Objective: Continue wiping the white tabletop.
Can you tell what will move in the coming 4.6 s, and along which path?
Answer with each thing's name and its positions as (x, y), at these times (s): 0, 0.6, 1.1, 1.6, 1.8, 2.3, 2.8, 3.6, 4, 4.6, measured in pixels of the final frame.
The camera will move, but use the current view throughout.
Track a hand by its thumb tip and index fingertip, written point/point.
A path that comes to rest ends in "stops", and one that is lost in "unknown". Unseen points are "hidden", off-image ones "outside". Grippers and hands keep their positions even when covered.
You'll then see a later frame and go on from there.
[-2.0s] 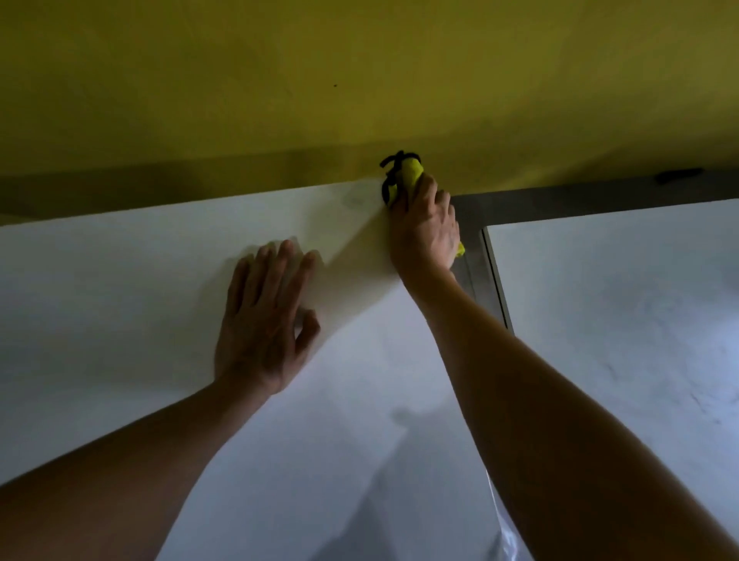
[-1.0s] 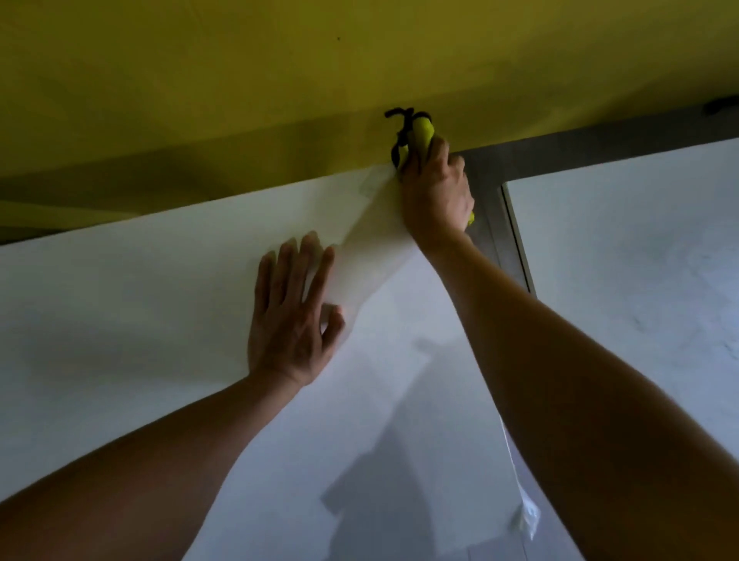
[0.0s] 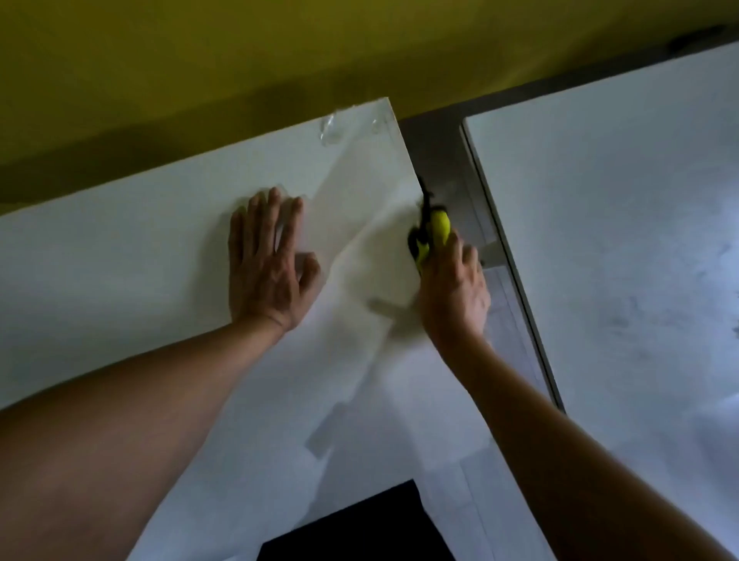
yellow cloth with black trim: (433, 231) (412, 172) (470, 333) (447, 271) (479, 357) (515, 380) (455, 455) (495, 417) (381, 474) (457, 424)
left hand: (307, 254)/(291, 197) (310, 251)/(293, 196) (310, 251)/(294, 196) (345, 374)/(355, 328) (315, 456)/(323, 401) (302, 474)/(315, 417) stops
right hand: (429, 259)/(451, 234) (413, 204)/(438, 167) (467, 361)/(493, 329) (437, 295)/(468, 267) (474, 384)/(501, 359) (490, 401)/(543, 383) (425, 476)/(454, 455) (487, 425)/(525, 434) (346, 481)/(402, 482) (409, 443)/(454, 422)

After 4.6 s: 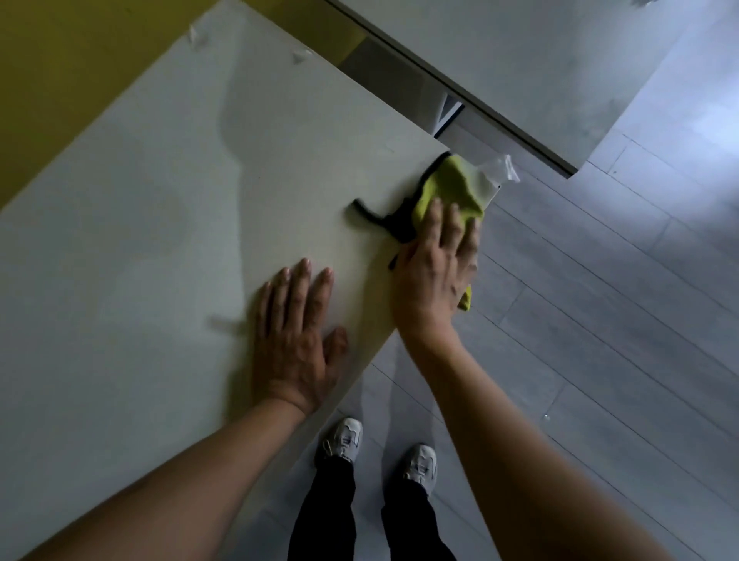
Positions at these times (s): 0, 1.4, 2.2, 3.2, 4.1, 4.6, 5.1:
yellow cloth with black trim: (445, 199) (443, 238) (378, 328) (273, 458) (245, 495) (215, 535) (201, 549)
left hand: (338, 322)/(321, 270) (343, 327)/(323, 274) (198, 490)/(198, 428) (200, 486)/(199, 425) (165, 534)/(173, 466) outside outside
right hand: (419, 249)/(443, 201) (425, 253)/(467, 244) (352, 347)/(403, 329) (261, 480)/(314, 449) (229, 517)/(279, 485) outside/(248, 533) outside/(240, 546)

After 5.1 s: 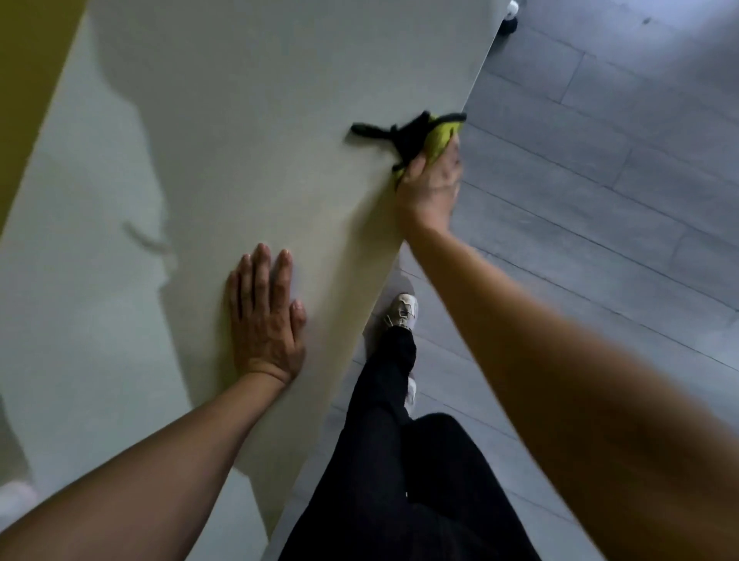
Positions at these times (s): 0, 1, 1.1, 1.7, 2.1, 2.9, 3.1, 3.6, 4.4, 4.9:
yellow cloth with black trim: (427, 140) (407, 190) (404, 199) (338, 346) (323, 380) (292, 445) (250, 543) (271, 496) outside outside
left hand: (295, 297)/(279, 251) (293, 297)/(278, 253) (294, 298)/(278, 253) (245, 435)/(237, 393) (196, 532)/(188, 488) (194, 533)/(183, 493) (194, 535)/(184, 495) (193, 542)/(186, 497) outside outside
right hand: (422, 158)/(457, 137) (401, 209)/(438, 187) (398, 221)/(434, 197) (330, 367)/(364, 337) (313, 403)/(347, 372) (286, 466)/(318, 436) outside/(275, 527) (265, 518)/(299, 486) outside/(262, 558) outside

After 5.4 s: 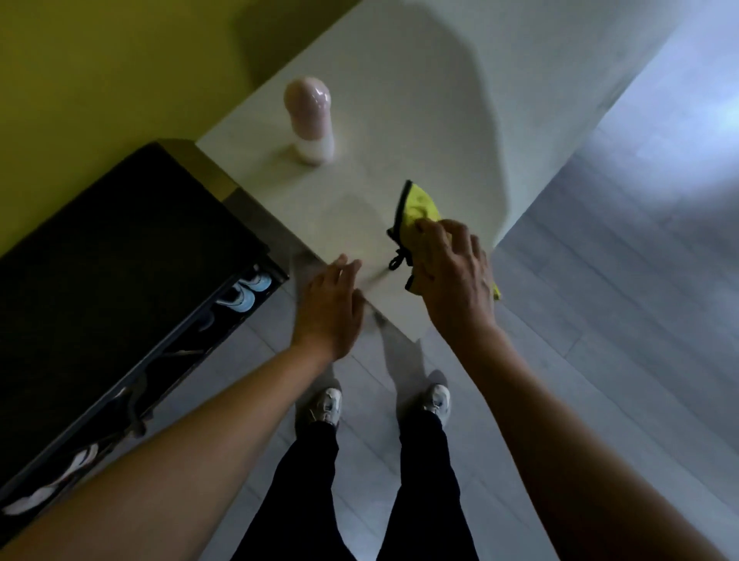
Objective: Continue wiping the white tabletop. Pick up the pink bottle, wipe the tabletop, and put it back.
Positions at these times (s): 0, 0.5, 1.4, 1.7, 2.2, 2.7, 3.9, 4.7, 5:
yellow cloth with black trim: (418, 222) (393, 255) (360, 275) (371, 269) (379, 272) (368, 261) (386, 303) (311, 244) (277, 219)
pink bottle: (309, 119) (309, 119) (309, 119) (309, 119) (350, 136) (389, 152) (436, 136) stops
left hand: (359, 290)/(356, 260) (425, 297)/(406, 263) (393, 271)/(345, 291) (408, 260)/(360, 270) (439, 279)/(396, 281) (423, 262)/(380, 270) (423, 250)/(395, 262) (421, 245)/(392, 259) (419, 241)/(393, 261)
right hand: (419, 266)/(425, 228) (444, 292)/(432, 252) (413, 181)/(389, 159) (392, 215)/(362, 218) (321, 162)/(272, 135) (411, 155)/(380, 142) (386, 313)/(370, 328) (305, 248)/(294, 254) (270, 224)/(265, 220)

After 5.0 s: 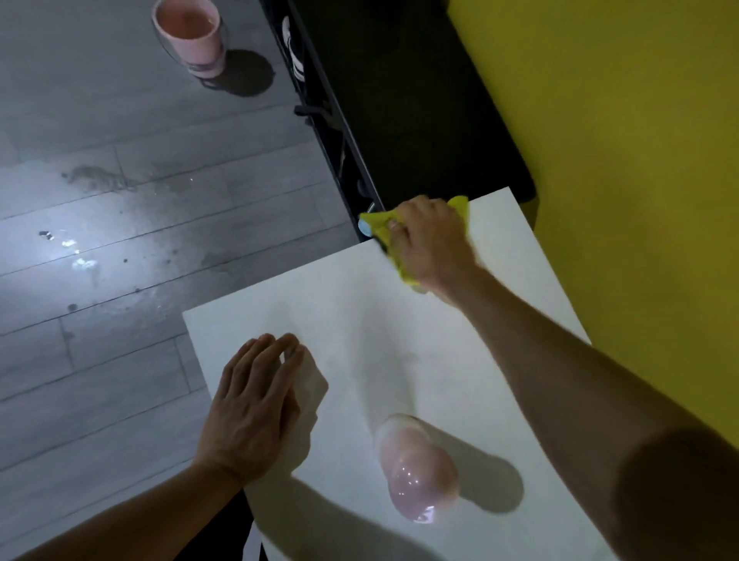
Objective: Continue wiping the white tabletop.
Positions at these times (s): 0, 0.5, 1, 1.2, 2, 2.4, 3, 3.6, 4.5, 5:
yellow cloth with black trim: (398, 235) (439, 218) (411, 228) (486, 198) (524, 255) (550, 303) (535, 278) (591, 369) (593, 375) (663, 505)
left hand: (298, 384)/(295, 345) (300, 383)/(294, 346) (416, 335)/(430, 299) (421, 330)/(441, 291) (417, 332)/(437, 292) (417, 334)/(438, 293) (418, 334)/(434, 294) (525, 390)/(557, 369) (518, 385)/(557, 377) (540, 422)/(559, 390)
right hand: (393, 221)/(403, 225) (439, 204)/(443, 210) (411, 219)/(412, 209) (497, 180)/(496, 178) (540, 248)/(553, 240) (567, 303)/(575, 299) (549, 278)/(558, 280) (608, 365)/(606, 365) (614, 376)/(607, 374) (690, 516)/(675, 509)

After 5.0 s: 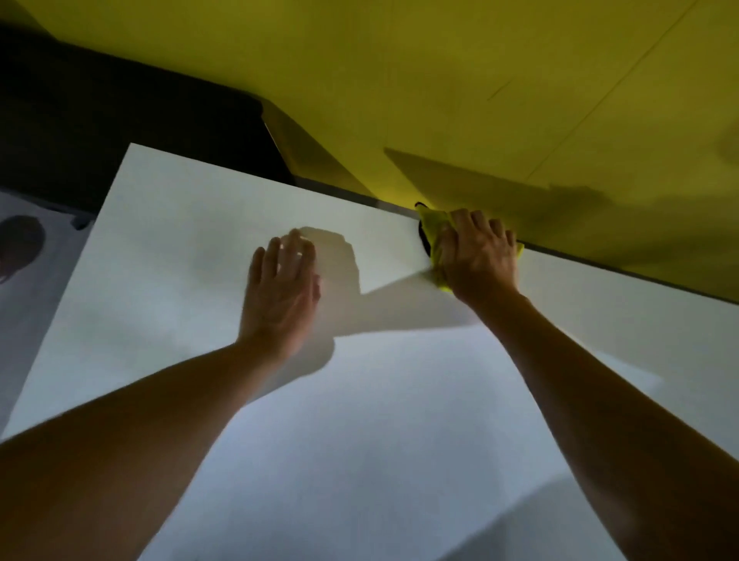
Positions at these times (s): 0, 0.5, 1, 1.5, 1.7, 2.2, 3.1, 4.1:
yellow cloth with black trim: (440, 238) (409, 233) (429, 240) (560, 270) (503, 256) (563, 271) (619, 288) (724, 309)
left hand: (307, 278)/(300, 243) (380, 325)/(366, 278) (384, 325)/(366, 276) (383, 327)/(366, 277) (383, 326)/(366, 276) (384, 327)/(366, 278) (559, 401)/(566, 346) (572, 396)/(572, 341)
right hand: (449, 228)/(457, 231) (418, 223)/(424, 216) (436, 233)/(443, 223) (574, 261)/(575, 260) (510, 248)/(518, 248) (578, 266)/(578, 270) (641, 283)/(634, 276) outside

